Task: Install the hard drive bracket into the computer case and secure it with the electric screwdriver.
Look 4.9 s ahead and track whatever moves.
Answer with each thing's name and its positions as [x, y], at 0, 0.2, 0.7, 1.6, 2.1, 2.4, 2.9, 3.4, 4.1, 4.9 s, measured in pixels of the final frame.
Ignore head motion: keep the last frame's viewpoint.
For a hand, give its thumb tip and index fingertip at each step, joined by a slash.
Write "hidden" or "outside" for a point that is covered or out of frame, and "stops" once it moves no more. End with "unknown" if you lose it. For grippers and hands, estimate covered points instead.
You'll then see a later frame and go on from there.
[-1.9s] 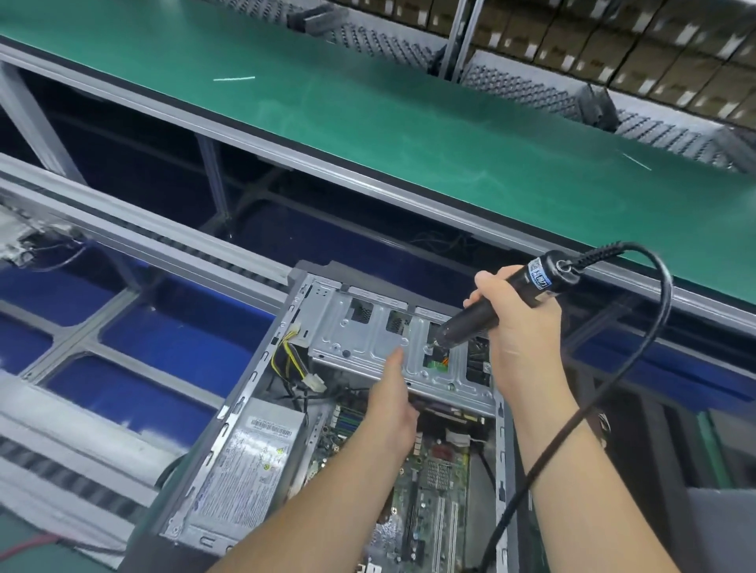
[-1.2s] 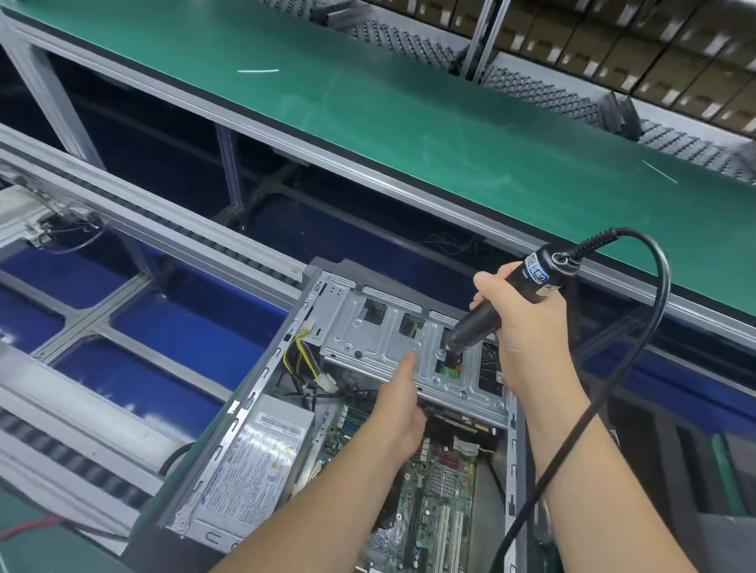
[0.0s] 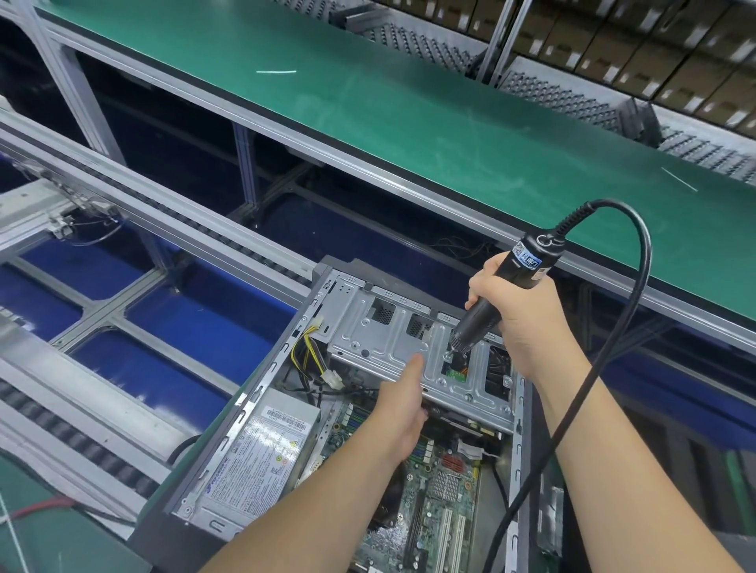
black corded electric screwdriver: [508, 291] [507, 292] [508, 292] [714, 345] outside outside outside outside outside outside
left hand: [420, 350]/[400, 368] [420, 350]/[400, 367] [423, 351]/[403, 369] [422, 384]/[423, 389] [622, 572]/outside outside outside [597, 562]/[609, 565] [639, 545]/[655, 541] [631, 532]/[651, 549]
right hand: [468, 284]/[479, 283] [468, 279]/[478, 286] [469, 290]/[478, 288] [682, 304]/[708, 314] outside outside outside outside outside outside

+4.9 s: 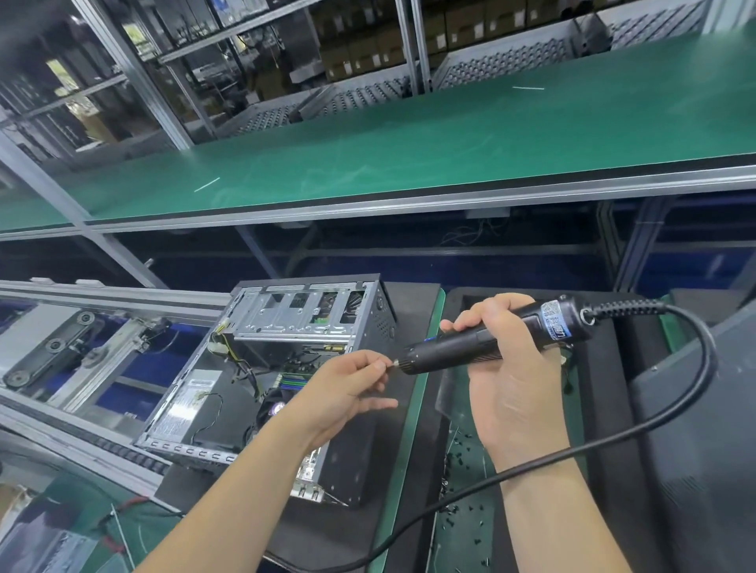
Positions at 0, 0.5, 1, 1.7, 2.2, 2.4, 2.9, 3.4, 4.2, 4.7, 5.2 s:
black corded electric screwdriver: [495, 338] [448, 317] [308, 267] [275, 266] [290, 266] [293, 266] [295, 266] [308, 266] [317, 266] [296, 252] [302, 246]
small metal screw: [393, 364] [360, 348] [308, 319] [250, 314] [268, 313] [271, 313] [274, 314] [286, 316] hidden hidden [344, 312]
left hand: [384, 366]/[395, 371] [356, 347]/[364, 355] [313, 315]/[316, 324] [309, 348]/[308, 366] [327, 331]/[338, 349] [332, 332]/[341, 351] [336, 333]/[345, 347] [334, 333]/[349, 347] [336, 334]/[341, 347] [305, 322]/[309, 325] [341, 312]/[345, 318]
right hand: [475, 308]/[492, 311] [425, 291]/[444, 291] [284, 254]/[297, 250] [267, 252]/[268, 253] [270, 257]/[290, 262] [273, 257]/[293, 261] [276, 258]/[295, 262] [283, 258]/[309, 264] [290, 259]/[314, 264] [286, 244]/[284, 244] [296, 236]/[287, 234]

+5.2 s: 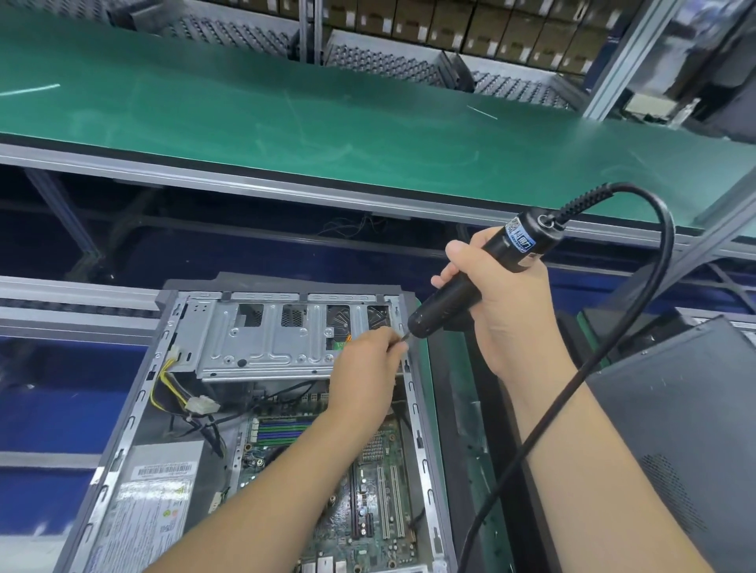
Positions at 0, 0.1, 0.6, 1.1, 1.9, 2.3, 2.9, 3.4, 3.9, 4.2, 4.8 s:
black corded electric screwdriver: [484, 273] [486, 274] [489, 270] [486, 272] [448, 281] [444, 279] [430, 284] [421, 283] [424, 286] [419, 281] [578, 302]
left hand: [402, 339]/[399, 346] [402, 338]/[399, 349] [402, 337]/[397, 344] [408, 346]/[401, 349] [370, 367]/[371, 381] [368, 368]/[375, 383] [366, 367]/[378, 382] [366, 369]/[380, 383] [364, 368]/[377, 383] [366, 367]/[378, 386] [457, 384]/[458, 403]
right hand: [445, 252]/[469, 255] [447, 252]/[470, 254] [450, 248]/[471, 249] [443, 253]/[464, 253] [410, 267]/[426, 269] [406, 265]/[419, 268] [391, 273]/[406, 274] [382, 274]/[393, 273] [391, 291]/[402, 287] [378, 278]/[397, 275] [537, 279]/[557, 282]

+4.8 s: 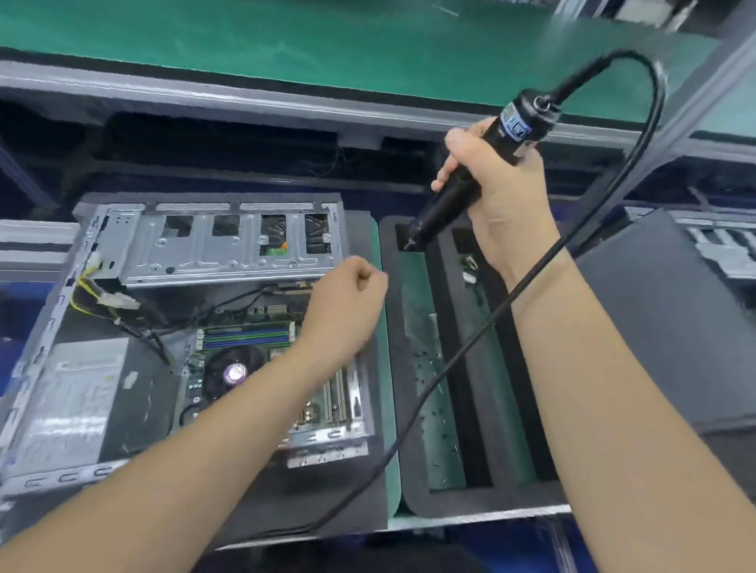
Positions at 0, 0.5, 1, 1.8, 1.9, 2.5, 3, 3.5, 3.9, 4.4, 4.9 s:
black corded electric screwdriver: [483, 169] [542, 290] [525, 313] [475, 125] [411, 118] [224, 68] [266, 60] [299, 74] [302, 81] [262, 149] [248, 155]
small metal screw: hidden hidden hidden [305, 238] [262, 240] [191, 222] [206, 215] [212, 200] [193, 185] [212, 241] [206, 243]
left hand: [379, 272]/[381, 290] [444, 403]/[443, 405] [433, 421]/[434, 418] [304, 242]/[296, 248] [256, 239]/[251, 242] [182, 227]/[182, 237] [193, 218]/[202, 232] [204, 204]/[218, 217] [181, 225]/[210, 244] [235, 262]/[252, 276] [236, 262]/[242, 273]
right hand: [442, 146]/[464, 150] [514, 272]/[529, 280] [503, 302]/[514, 310] [449, 73]/[482, 83] [387, 56]/[416, 66] outside/[223, 27] outside/[255, 6] outside/[291, 32] [266, 18]/[288, 48] [217, 126]/[237, 134] [205, 138]/[225, 144]

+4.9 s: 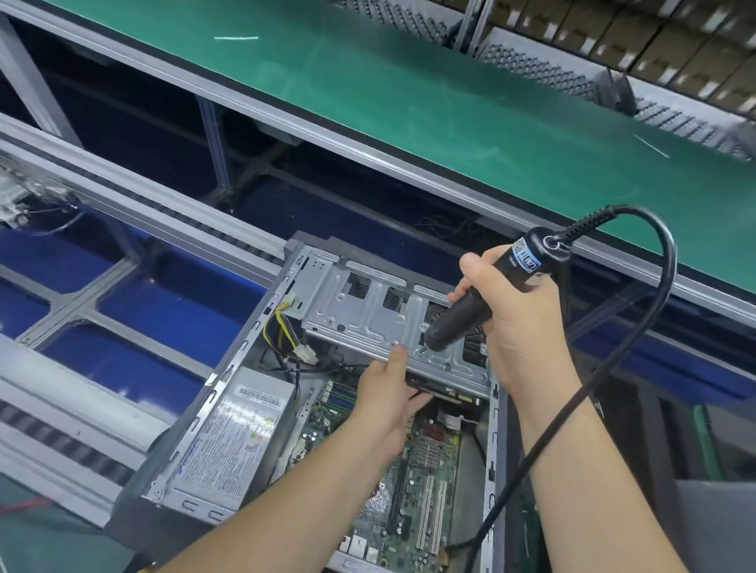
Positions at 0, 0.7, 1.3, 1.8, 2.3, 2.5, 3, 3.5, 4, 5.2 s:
black corded electric screwdriver: [496, 289] [479, 282] [478, 282] [482, 287] [506, 281] [542, 279] [655, 394] outside outside outside
left hand: [400, 342]/[402, 357] [397, 343]/[408, 356] [399, 343]/[404, 357] [412, 354]/[400, 370] [418, 352]/[407, 372] [415, 356]/[402, 377] [389, 393]/[395, 390] [542, 500]/[543, 509] outside outside
right hand: [464, 261]/[476, 270] [439, 276]/[451, 283] [441, 258]/[455, 265] [444, 265]/[457, 276] [474, 252]/[489, 260] [511, 249]/[527, 256] [655, 350]/[652, 353] outside outside outside

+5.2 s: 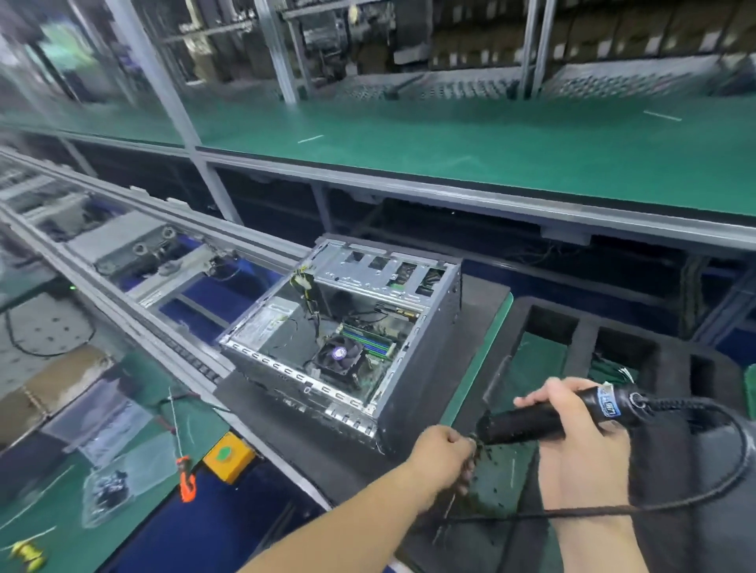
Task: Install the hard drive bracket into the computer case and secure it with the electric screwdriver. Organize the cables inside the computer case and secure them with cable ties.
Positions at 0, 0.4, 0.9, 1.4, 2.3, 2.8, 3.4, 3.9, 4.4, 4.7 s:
black corded electric screwdriver: [561, 416] [542, 398] [525, 389] [497, 390] [514, 387] [531, 400] [156, 343] [1, 476] [23, 521] outside
left hand: [470, 445]/[467, 455] [440, 413]/[444, 416] [445, 400]/[450, 408] [431, 402]/[438, 405] [447, 402]/[452, 411] [475, 415]/[489, 428] [220, 299]/[243, 313] [53, 457]/[50, 457] [44, 511]/[48, 508] [106, 377]/[111, 377]
right hand: [548, 384]/[561, 389] [522, 365]/[538, 373] [529, 355]/[539, 363] [513, 355]/[518, 363] [522, 355]/[528, 364] [512, 373]/[522, 384] [212, 355]/[182, 314] [36, 482]/[39, 472] [48, 516]/[61, 513] [112, 402]/[121, 405]

